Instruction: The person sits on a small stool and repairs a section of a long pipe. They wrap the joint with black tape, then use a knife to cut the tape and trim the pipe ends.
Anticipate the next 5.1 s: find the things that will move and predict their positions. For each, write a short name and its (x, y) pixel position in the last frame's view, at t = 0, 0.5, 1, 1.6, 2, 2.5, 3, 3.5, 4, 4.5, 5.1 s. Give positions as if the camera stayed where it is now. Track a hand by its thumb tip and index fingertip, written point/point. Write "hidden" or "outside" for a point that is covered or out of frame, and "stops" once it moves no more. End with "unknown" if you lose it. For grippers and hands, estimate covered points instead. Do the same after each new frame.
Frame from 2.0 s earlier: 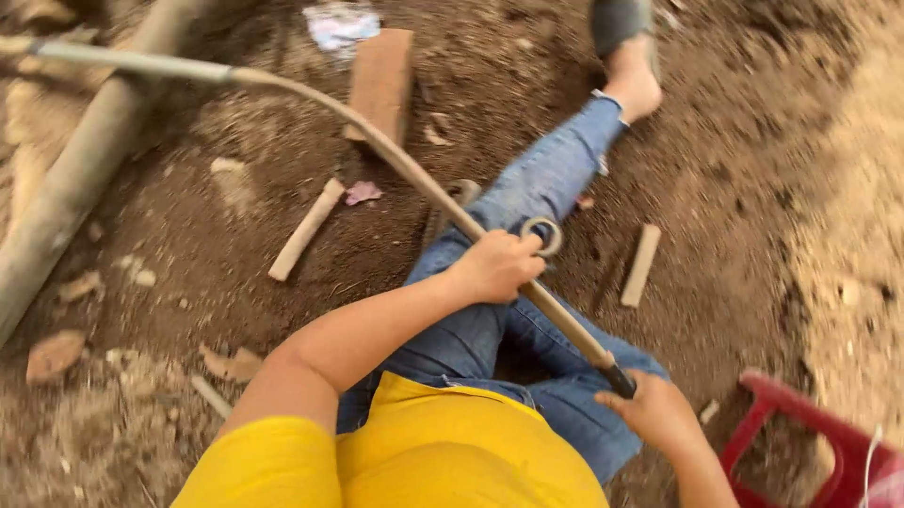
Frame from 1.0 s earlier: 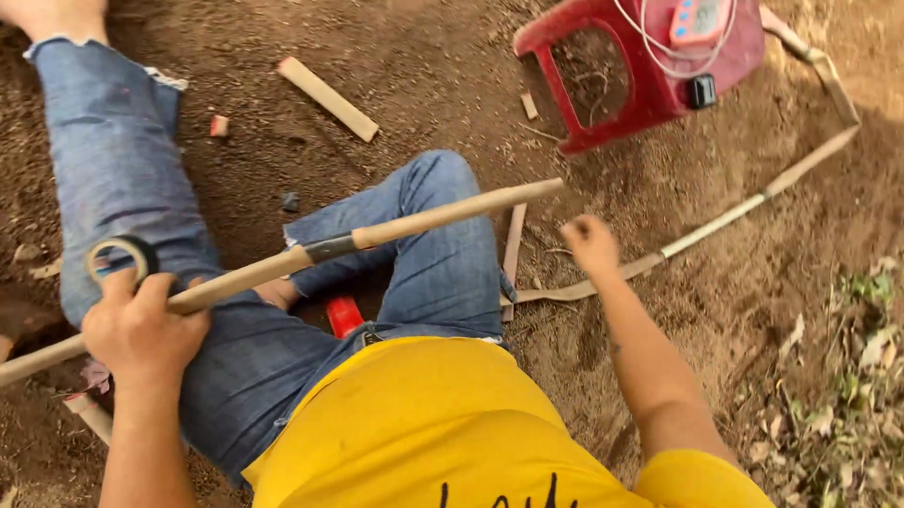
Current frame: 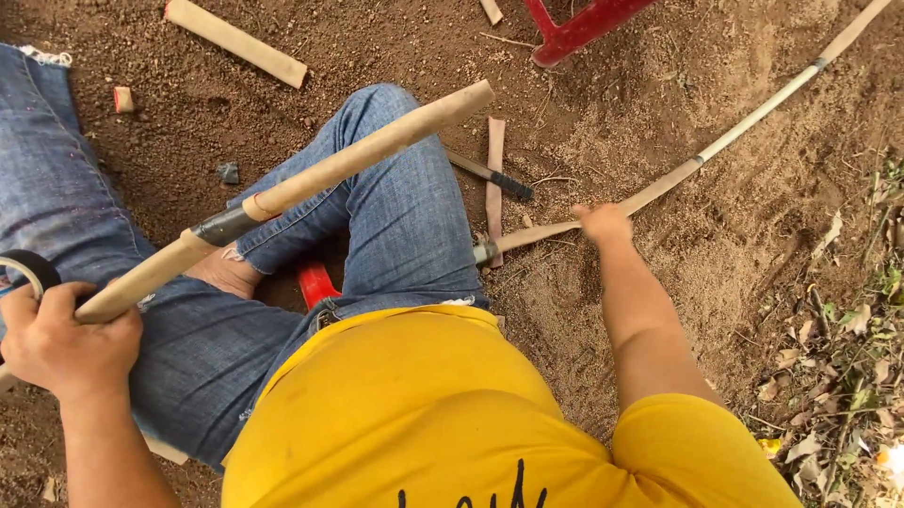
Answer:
long tan hose with black taped joint: (226, 226) (239, 230) (198, 279) (192, 295) (160, 332) (117, 327) stops
flat hose with grey pipe connector: (650, 193) (588, 219) (653, 143) (582, 158) (518, 141) (320, 281) (241, 314) outside outside outside outside
roll of black tape: (21, 278) (34, 272) (2, 292) outside (9, 340) outside (186, 212) (210, 178) stops
strip of old black tape: (482, 254) (477, 208) (528, 174) (490, 209) (457, 186) (437, 219) (444, 177) (234, 216) (246, 249) (251, 238) (234, 258)
left hand: (111, 288)/(89, 295) (120, 297)/(98, 285) (89, 332)/(62, 308) (86, 348)/(56, 319) (72, 350)/(4, 321) (83, 349)/(40, 322) (233, 234)/(214, 226) (198, 221)/(219, 201) (239, 228)/(254, 223) (234, 219)/(252, 224) (214, 268)/(223, 277)
right hand: (573, 211)/(580, 230) (523, 190)/(520, 189) (657, 104)/(647, 97) (596, 128)/(600, 127) (525, 140)/(515, 143) (453, 220)/(462, 186) (450, 204)/(454, 171) (260, 240)/(260, 199) (279, 261)/(253, 224) (286, 255)/(276, 218) (277, 261)/(291, 234)

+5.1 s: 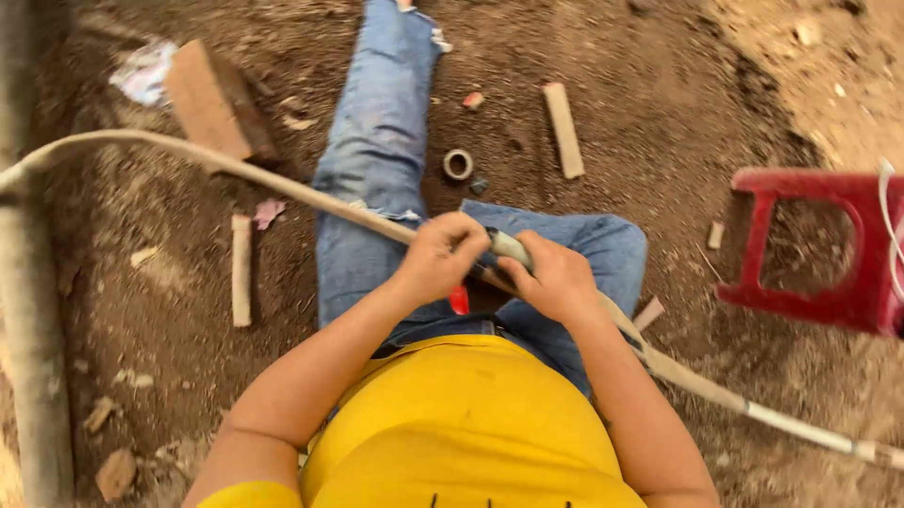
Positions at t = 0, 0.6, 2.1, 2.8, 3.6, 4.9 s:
flat hose with grey pipe connector: (513, 250) (530, 249) (539, 263) (558, 265) (564, 338) (584, 297)
strip of old black tape: (489, 240) (490, 251) (511, 250) (532, 253) (506, 286) hidden
left hand: (482, 237)/(482, 247) (436, 273)/(437, 279) (504, 261)/(496, 260) (527, 263)/(525, 283) (493, 240)/(503, 244) (565, 312)/(587, 302)
right hand: (504, 263)/(520, 253) (527, 255)/(533, 245) (532, 278)/(541, 257) (553, 281)/(565, 257) (566, 353)/(574, 328) (577, 316)/(586, 291)

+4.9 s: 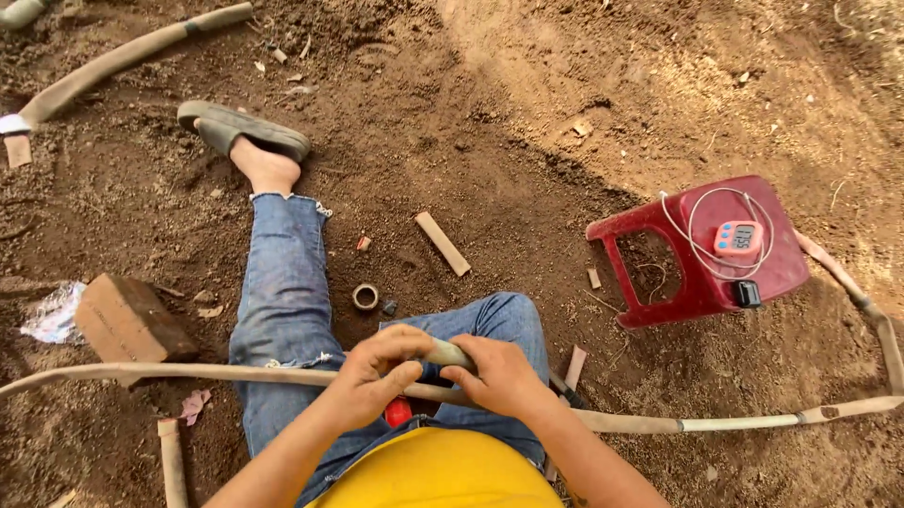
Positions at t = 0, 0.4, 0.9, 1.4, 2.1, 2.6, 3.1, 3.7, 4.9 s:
flat hose with grey pipe connector: (449, 354) (449, 352) (444, 357) (433, 368) (392, 385) (389, 386) (421, 350) (423, 356) (461, 360)
strip of old black tape: hidden (414, 344) (405, 349) (393, 372) (357, 387) (355, 378) (380, 376) (384, 357) (423, 338)
left hand: (420, 369)/(436, 354) (406, 356)/(409, 358) (414, 357)/(405, 355) (385, 358)/(379, 363) (301, 363)/(287, 376) (310, 350)/(284, 370) (340, 406)/(312, 440) (331, 356)/(300, 386) (389, 375)/(390, 404)
right hand: (448, 372)/(451, 348) (447, 370)/(451, 345) (441, 370)/(445, 345) (429, 382)/(432, 354) (390, 408)/(388, 378) (393, 402)/(391, 378) (412, 368)/(420, 341) (421, 375)/(429, 353) (459, 378)/(457, 361)

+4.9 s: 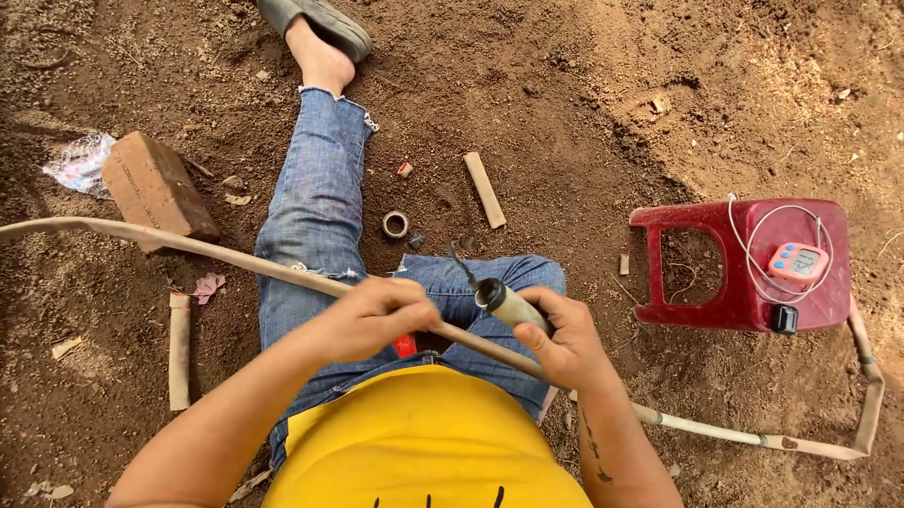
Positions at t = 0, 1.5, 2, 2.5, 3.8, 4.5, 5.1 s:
long tan hose with black taped joint: (290, 274) (290, 274) (344, 288) (327, 252) (331, 279) (265, 262) (265, 262)
flat hose with grey pipe connector: (517, 310) (585, 345) (614, 379) (653, 325) (553, 381) (553, 381) hidden
strip of old black tape: (473, 278) (220, 197) stops
left hand: (440, 307)/(432, 335) (194, 246)/(185, 256) (569, 364)/(532, 367) (467, 294)/(460, 282) (428, 339)/(429, 312) (208, 386)/(174, 396) (207, 448)/(208, 450)
right hand: (511, 328)/(505, 310) (570, 366)/(576, 355) (611, 395)/(602, 383) (634, 337)/(639, 332) (505, 247)/(504, 244) (503, 217)/(519, 210) (467, 239)/(464, 235)

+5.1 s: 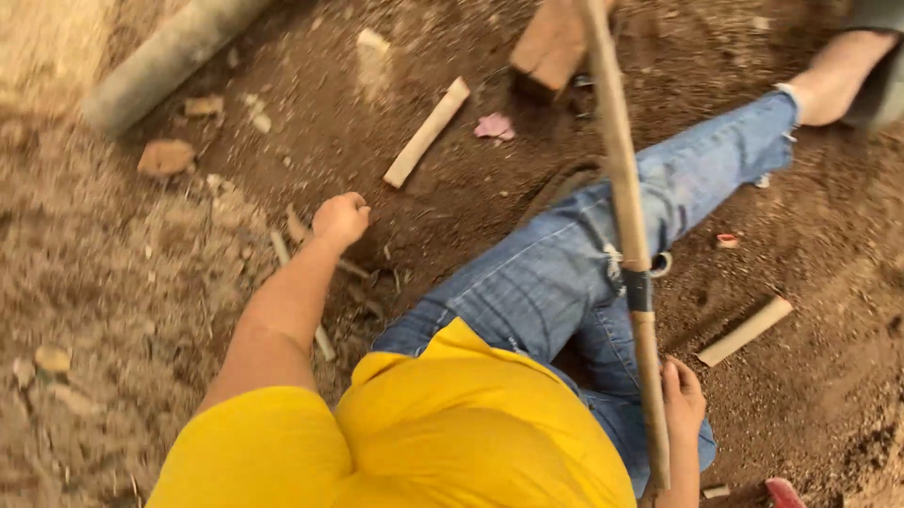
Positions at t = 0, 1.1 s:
short thin pale pipe: (302, 296) (370, 157)
left hand: (364, 210)/(360, 209) (373, 135)/(379, 137)
right hand: (669, 368)/(667, 359) (692, 356)/(698, 352)

